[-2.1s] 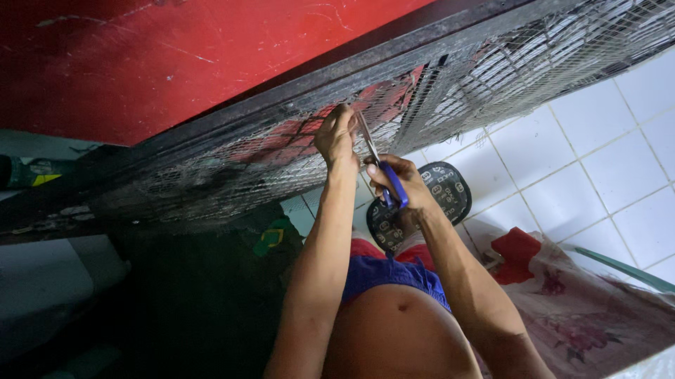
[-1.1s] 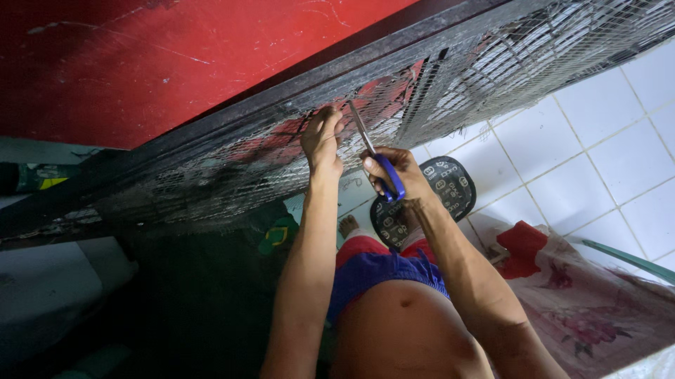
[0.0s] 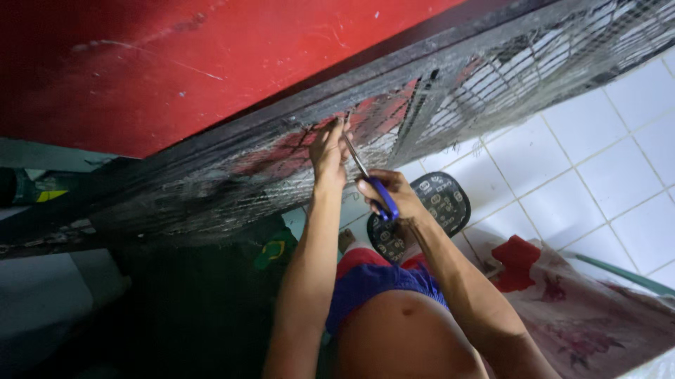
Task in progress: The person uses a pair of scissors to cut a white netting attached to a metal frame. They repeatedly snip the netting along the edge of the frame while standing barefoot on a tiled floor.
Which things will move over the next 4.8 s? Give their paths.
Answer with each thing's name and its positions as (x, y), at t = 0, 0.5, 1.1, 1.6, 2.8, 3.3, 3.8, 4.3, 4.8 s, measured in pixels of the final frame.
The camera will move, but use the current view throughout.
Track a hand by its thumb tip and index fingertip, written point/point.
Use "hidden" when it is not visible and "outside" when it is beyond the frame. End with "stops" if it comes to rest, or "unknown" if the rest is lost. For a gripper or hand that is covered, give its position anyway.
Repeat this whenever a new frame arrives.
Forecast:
blue-handled scissors: (366, 177) (393, 177) (362, 185) (353, 166) (368, 149) (366, 144) (383, 156) (400, 192) (406, 192)
left hand: (342, 114)/(343, 113) (331, 114)/(335, 117) (335, 183)/(323, 165) (326, 168)/(319, 157) (319, 135)/(315, 123) (316, 134)/(314, 121) (314, 130)/(311, 117) (324, 118)/(316, 114) (323, 119)/(316, 116)
right hand: (356, 184)/(355, 183) (385, 180)/(377, 180) (353, 199)/(352, 185) (340, 180)/(359, 159) (365, 157)/(384, 147) (365, 159)/(384, 142) (386, 162)/(395, 156) (387, 204)/(393, 194) (397, 208)/(398, 199)

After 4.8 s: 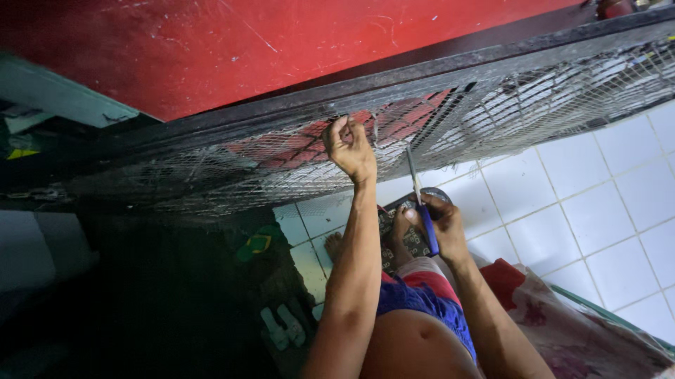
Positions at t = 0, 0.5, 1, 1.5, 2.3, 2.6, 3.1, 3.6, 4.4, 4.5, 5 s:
blue-handled scissors: (419, 199) (384, 151) (385, 152) (383, 149) (400, 168) (412, 191) (408, 160) (402, 169) (373, 199) (349, 189) (343, 173)
thin beige tie string: (374, 124) (374, 124) (374, 124) (374, 124) (374, 124) (374, 124) (345, 126) (346, 133) (350, 129) stops
left hand: (349, 114)/(343, 110) (349, 118)/(343, 112) (352, 119)/(347, 114) (352, 119)/(347, 114) (347, 118)/(340, 118) (350, 121)/(341, 118) (344, 117)/(343, 118) (360, 152)/(355, 129) (365, 211)/(371, 193) (356, 213)/(357, 204) (313, 189)/(310, 178)
right hand: (409, 213)/(408, 204) (383, 171)/(393, 145) (383, 172)/(400, 161) (382, 166)/(397, 156) (387, 179)/(403, 161) (396, 197)/(404, 184) (390, 172)/(399, 158) (385, 177)/(389, 167) (370, 206)/(361, 204) (353, 189)/(338, 191) (358, 158)/(327, 168)

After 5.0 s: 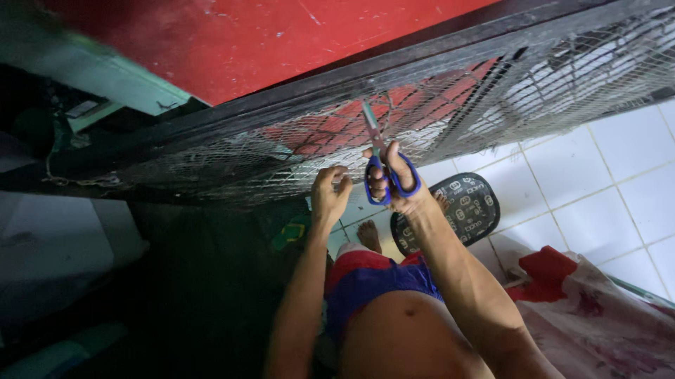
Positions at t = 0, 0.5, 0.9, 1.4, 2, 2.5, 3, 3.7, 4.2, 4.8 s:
blue-handled scissors: (381, 154) (385, 154) (380, 151) (370, 151) (377, 152) (370, 151) (383, 148) (451, 194) (446, 183) (421, 157)
left hand: (349, 173)/(346, 162) (363, 121)/(361, 112) (352, 119)/(352, 106) (344, 118)/(343, 105) (341, 120)/(342, 108) (344, 114)/(343, 106) (346, 114)/(345, 107) (364, 97)/(352, 94) (359, 100)/(361, 102) (354, 108)/(344, 107)
right hand: (397, 138)/(364, 149) (403, 133)/(367, 151) (398, 130)/(360, 147) (383, 137)/(352, 152) (389, 135)/(361, 154) (379, 135)/(351, 150) (411, 133)/(376, 145) (460, 195)/(438, 197) (450, 182)/(430, 188) (411, 162)/(409, 163)

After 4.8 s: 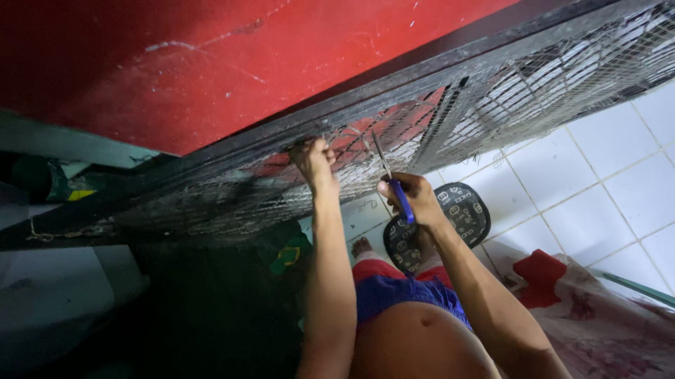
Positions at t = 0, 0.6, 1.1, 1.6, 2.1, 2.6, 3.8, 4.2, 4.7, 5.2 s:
blue-handled scissors: (391, 180) (384, 104) (383, 101) (388, 99) (389, 96) stops
thin beige tie string: (351, 132) (336, 133) (334, 143) (330, 145) (340, 162) (320, 141) (298, 179) (297, 187) (281, 167) (278, 156)
left hand: (324, 139)/(315, 138) (328, 129)/(331, 131) (326, 134)/(327, 136) (333, 162)/(333, 159) (362, 197)/(341, 174) (305, 133)/(312, 132) (294, 200)/(291, 195) (279, 196)/(282, 206) (287, 168)/(289, 169) (275, 144)/(277, 146)
right hand: (381, 186)/(382, 185) (396, 113)/(393, 87) (397, 114)/(390, 87) (400, 113)/(388, 86) (401, 111)/(392, 83) (394, 104)/(393, 83) (397, 102)/(393, 83) (400, 104)/(395, 83) (393, 100)/(395, 79) (399, 109)/(393, 81)

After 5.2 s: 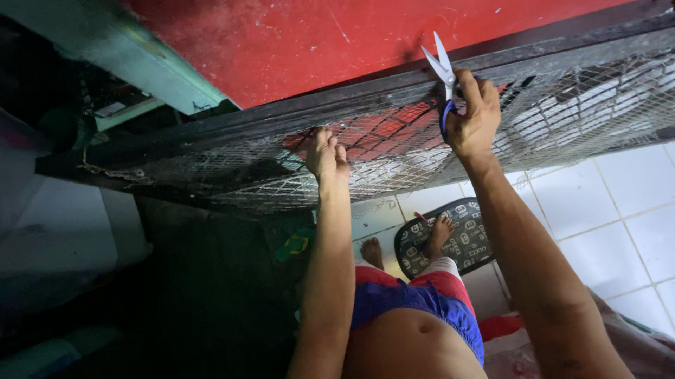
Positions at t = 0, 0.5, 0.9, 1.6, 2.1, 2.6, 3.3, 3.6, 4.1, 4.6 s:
blue-handled scissors: (450, 82) (450, 81) (451, 79) (452, 80) (452, 81) (429, 98) (353, 96) stops
thin beige tie string: (328, 130) (330, 131) (338, 129) (328, 134) (330, 139) (330, 139) (330, 139) (303, 156) (311, 141) (315, 142)
left hand: (319, 122)/(320, 124) (328, 131)/(321, 128) (323, 119)/(320, 120) (313, 122)/(318, 127) (330, 157)/(323, 137) (326, 139)/(321, 127) (330, 155)/(324, 146) (312, 155)/(296, 148) (327, 136)/(324, 132) (316, 149)/(318, 149)
right hand: (454, 102)/(456, 72) (452, 100)/(458, 71) (451, 102)/(458, 69) (451, 99)/(460, 70) (454, 101)/(461, 71) (426, 114)/(437, 86) (366, 103)/(359, 79) (366, 115)/(359, 84) (369, 110)/(362, 85) (370, 107)/(362, 83)

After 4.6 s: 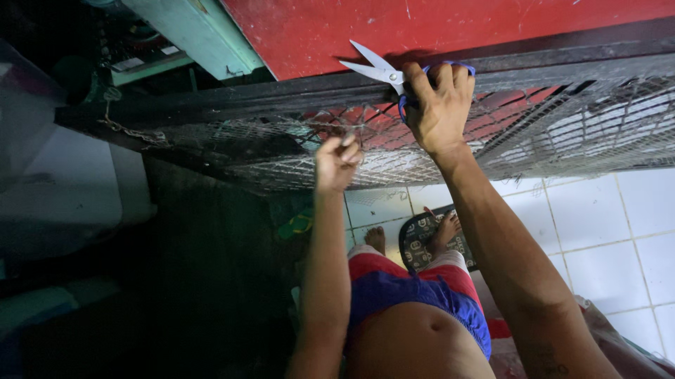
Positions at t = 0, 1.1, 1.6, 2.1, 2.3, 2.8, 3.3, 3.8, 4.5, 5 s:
thin beige tie string: (353, 125) (344, 154) (326, 176) (318, 121) (320, 119) (307, 119) (311, 119) (324, 121) (318, 128) (319, 119)
left hand: (342, 132)/(344, 131) (328, 176)/(334, 176) (322, 232)/(324, 226) (305, 123)/(305, 122) (306, 119)/(299, 114) (309, 112)/(302, 109) (304, 113)/(305, 114) (310, 120)/(295, 123) (303, 125)/(279, 122) (309, 119)/(295, 124)

